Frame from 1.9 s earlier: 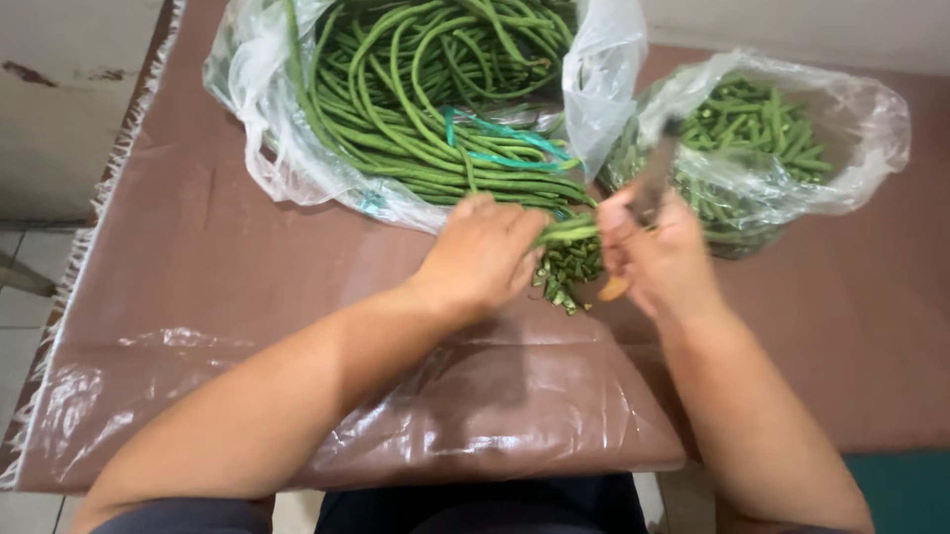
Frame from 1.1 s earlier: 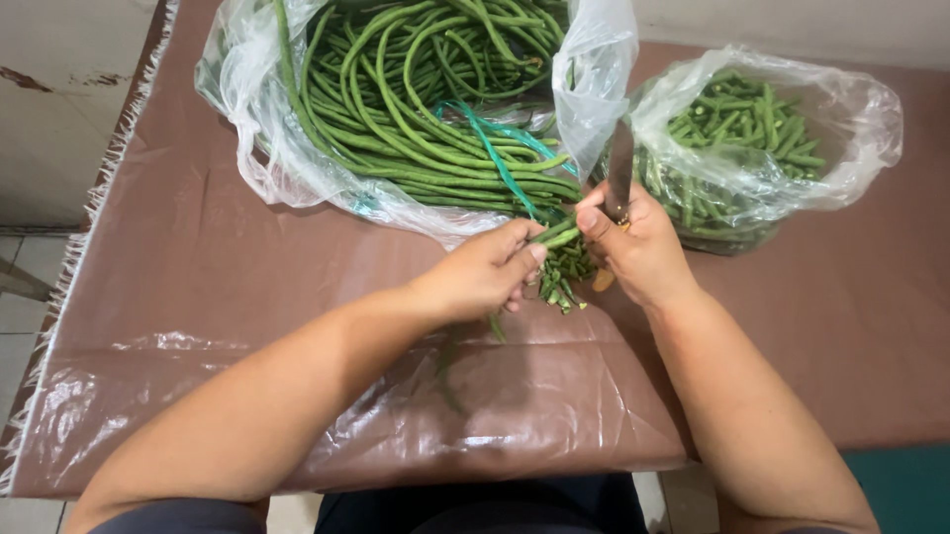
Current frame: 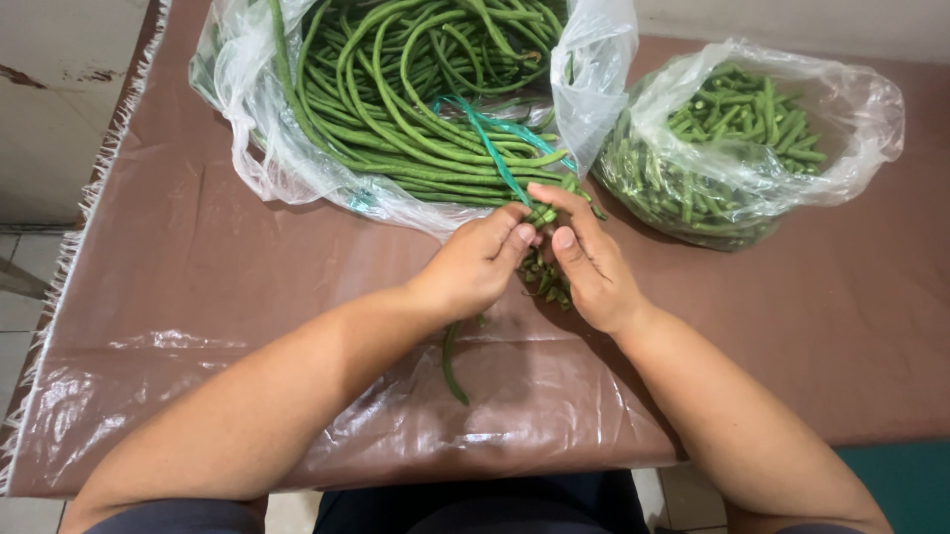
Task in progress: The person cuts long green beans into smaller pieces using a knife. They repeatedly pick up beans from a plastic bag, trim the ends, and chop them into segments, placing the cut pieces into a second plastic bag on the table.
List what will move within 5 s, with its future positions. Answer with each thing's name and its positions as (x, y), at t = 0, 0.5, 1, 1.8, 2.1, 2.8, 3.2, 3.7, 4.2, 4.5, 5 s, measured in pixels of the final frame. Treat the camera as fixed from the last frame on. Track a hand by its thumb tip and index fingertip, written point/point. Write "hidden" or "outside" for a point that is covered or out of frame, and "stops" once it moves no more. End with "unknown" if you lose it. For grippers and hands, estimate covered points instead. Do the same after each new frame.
knife with orange handle: hidden hidden (568, 215) hidden hidden (555, 211) (573, 222) (607, 206) (578, 209) hidden hidden
bunch of long green beans: (502, 260) (509, 264) (503, 264) (502, 268) (502, 270) (504, 272) (500, 282) (491, 271) (489, 273) (491, 274) (498, 276)
left hand: (529, 231)/(534, 220) (540, 245)/(540, 237) (538, 240)/(524, 211) (529, 229)/(540, 246) (530, 230)/(537, 248) (536, 248)/(535, 251) (534, 260)/(533, 267) (529, 228)/(530, 229) (520, 220)/(524, 212) (526, 226)/(525, 219) (539, 241)/(540, 231)
right hand: (559, 232)/(540, 190) (562, 231)/(557, 217) (550, 224)/(551, 222) (568, 229)/(546, 182) (556, 234)/(533, 189) (563, 223)/(555, 220) (541, 236)/(541, 227) (570, 212)/(582, 211) (590, 214)/(563, 185) (562, 221)/(544, 187) (568, 214)/(562, 199)

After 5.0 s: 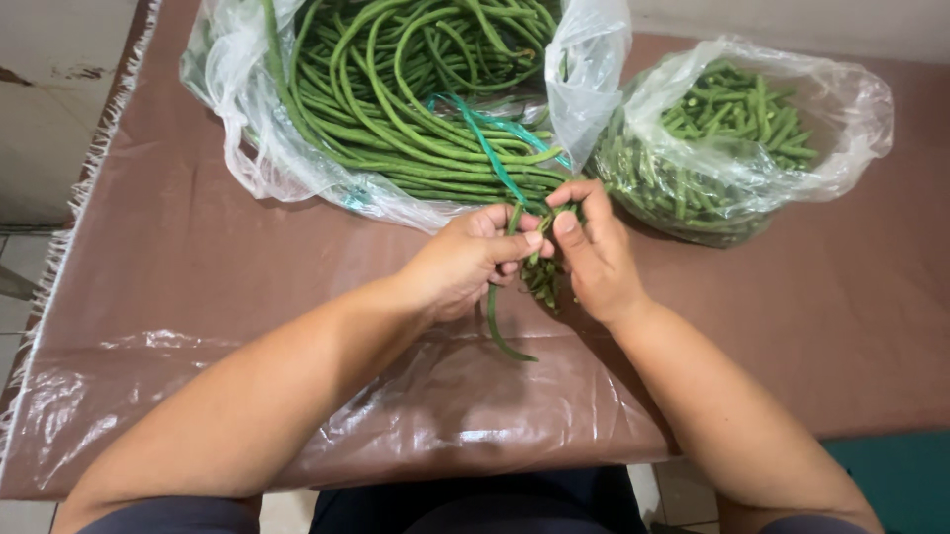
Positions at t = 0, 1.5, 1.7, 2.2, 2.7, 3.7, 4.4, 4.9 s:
knife with orange handle: hidden hidden hidden hidden (623, 189) (588, 193) (610, 191) hidden
bunch of long green beans: (496, 277) (510, 256) (512, 257) (521, 258) (557, 251) (545, 237) (536, 219) (530, 227)
left hand: (536, 242)/(538, 232) (522, 229)/(531, 210) (524, 231)/(534, 214) (530, 239)/(541, 218) (553, 265)/(561, 245) (542, 251)/(543, 231) (529, 237)/(529, 240) (525, 237)/(520, 236)
right hand: (565, 216)/(560, 201) (576, 215)/(561, 173) (566, 219)/(555, 178) (569, 215)/(565, 197) (633, 174)/(635, 176) (599, 194)/(593, 188) (624, 198)/(616, 186) (549, 232)/(534, 201)

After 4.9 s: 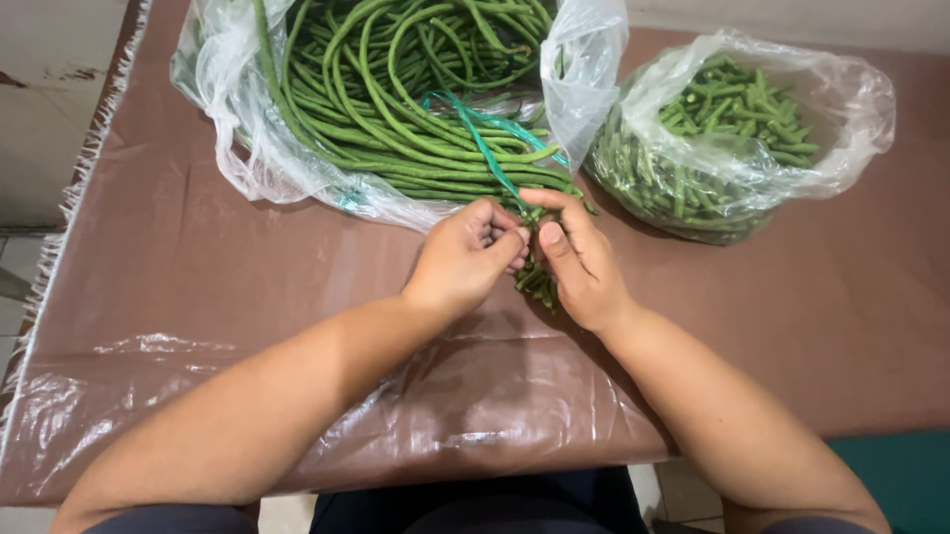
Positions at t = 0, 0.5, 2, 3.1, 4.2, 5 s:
knife with orange handle: hidden hidden (599, 178) (575, 175) (679, 176) (623, 184)
bunch of long green beans: hidden hidden hidden (420, 161) (431, 156) (342, 141)
left hand: (522, 235)/(517, 235) (549, 266)/(541, 261) (449, 187)/(444, 168) (444, 185)/(456, 163) (357, 117)/(364, 89) outside
right hand: (546, 231)/(531, 199) (659, 162)/(661, 165) (565, 186)/(571, 160) (550, 202)/(555, 166) (661, 201)/(648, 186) (595, 190)/(590, 178)

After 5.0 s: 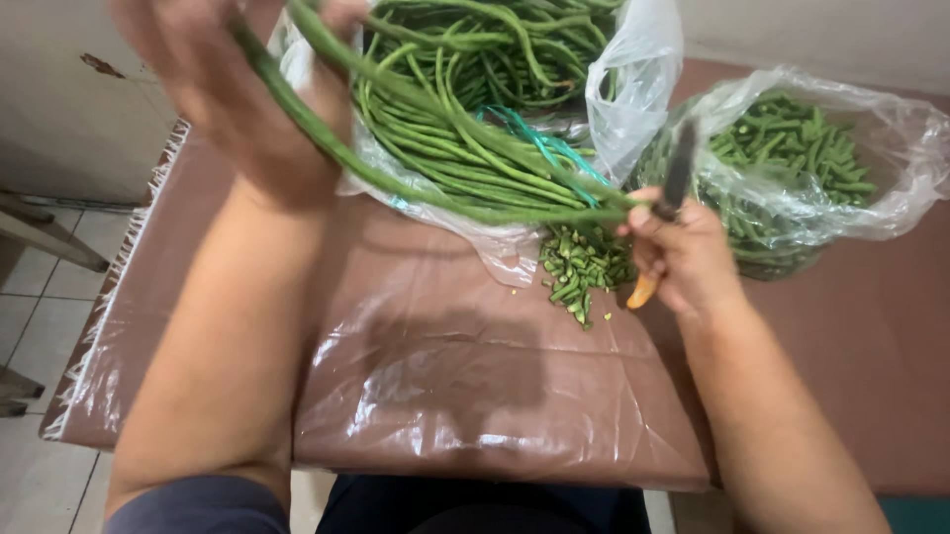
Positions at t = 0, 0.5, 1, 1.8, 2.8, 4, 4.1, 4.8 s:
knife with orange handle: (668, 212) (688, 203) (646, 217) (666, 217) (672, 212) (682, 207) (680, 206) (646, 238)
bunch of long green beans: (401, 156) (339, 157) (326, 241) (393, 246) (395, 244) (397, 241) (396, 242) (395, 261)
left hand: (350, 25)/outside (166, 15)/outside unknown
right hand: (639, 216)/(634, 204) (655, 206)/(655, 196) (614, 225)/(611, 216) (636, 215)/(630, 212) (642, 212)/(636, 205) (651, 207)/(645, 199) (651, 206)/(645, 199) (598, 257)/(597, 228)

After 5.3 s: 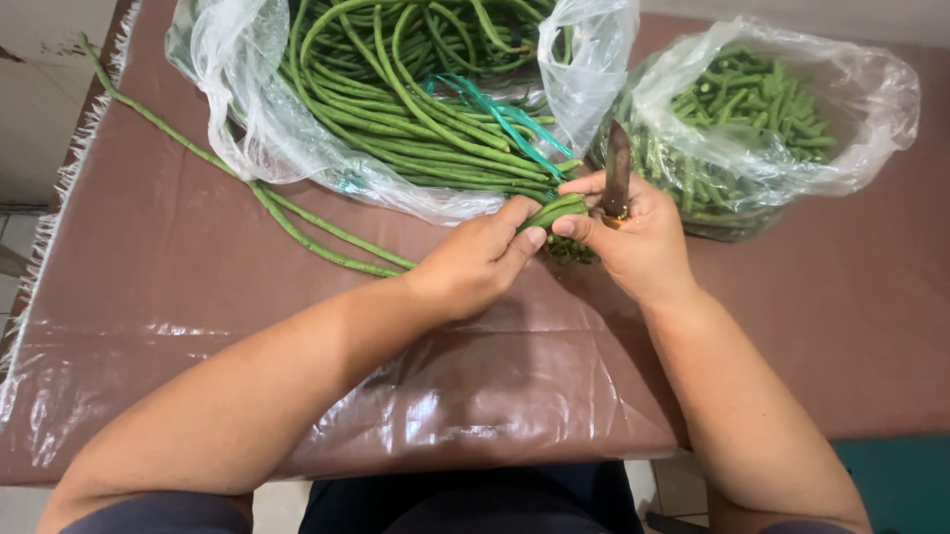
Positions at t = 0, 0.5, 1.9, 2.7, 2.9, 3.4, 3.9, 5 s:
knife with orange handle: (615, 205) (604, 208) (547, 195) (552, 197) (552, 201) (544, 208) (536, 213) hidden
bunch of long green beans: (349, 251) (337, 256) (338, 258) (319, 261) (321, 265) (324, 274) (326, 284) (338, 300)
left hand: (538, 237)/(535, 222) (540, 239)/(540, 216) (530, 226)/(521, 218) (517, 206)/(521, 228) (521, 212)/(524, 234) (523, 224)/(526, 246) (534, 239)/(535, 259) (548, 258)/(552, 283)
right hand: (558, 226)/(567, 191) (552, 232)/(563, 205) (566, 205)/(541, 191) (560, 213)/(541, 163) (561, 215)/(535, 174) (559, 215)/(535, 200) (552, 213)/(542, 226) (576, 195)/(563, 205)

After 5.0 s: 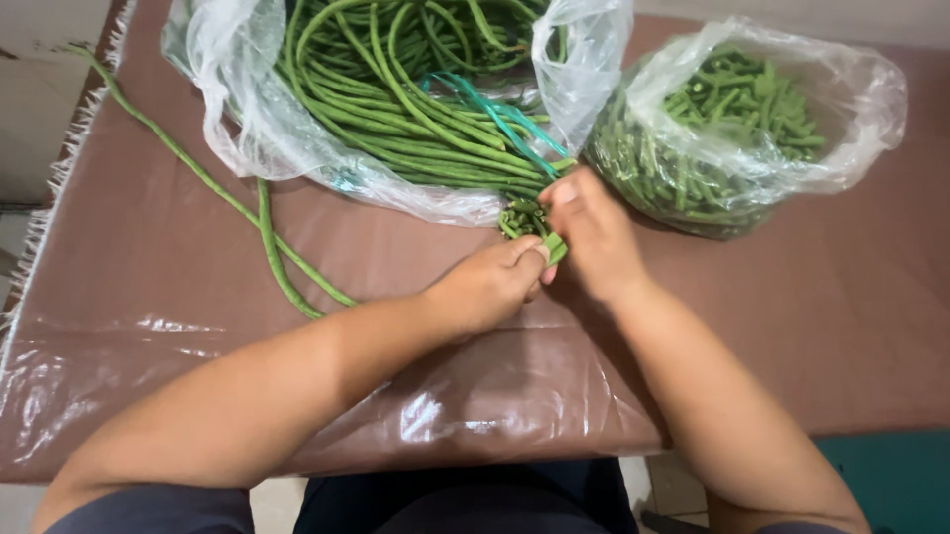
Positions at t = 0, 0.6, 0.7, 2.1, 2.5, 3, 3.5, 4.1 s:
knife with orange handle: hidden (578, 159) (578, 194) hidden hidden (566, 186) (613, 164) hidden
bunch of long green beans: (327, 300) (311, 301) (310, 301) (321, 281) (330, 284) (337, 286) (346, 269) (340, 270)
left hand: (537, 255)/(541, 279) (520, 220)/(527, 243) (529, 229)/(533, 245) (518, 216)/(522, 215) (527, 229)/(530, 231) (544, 242)/(545, 244) (524, 231)/(517, 230) (517, 215)/(530, 208)
right hand: (563, 191)/(550, 202) (584, 172)/(563, 150) (554, 203)/(541, 185) (553, 213)/(530, 172) (558, 214)/(543, 192) (566, 201)/(565, 199) (600, 175)/(591, 171) (555, 218)/(539, 167)

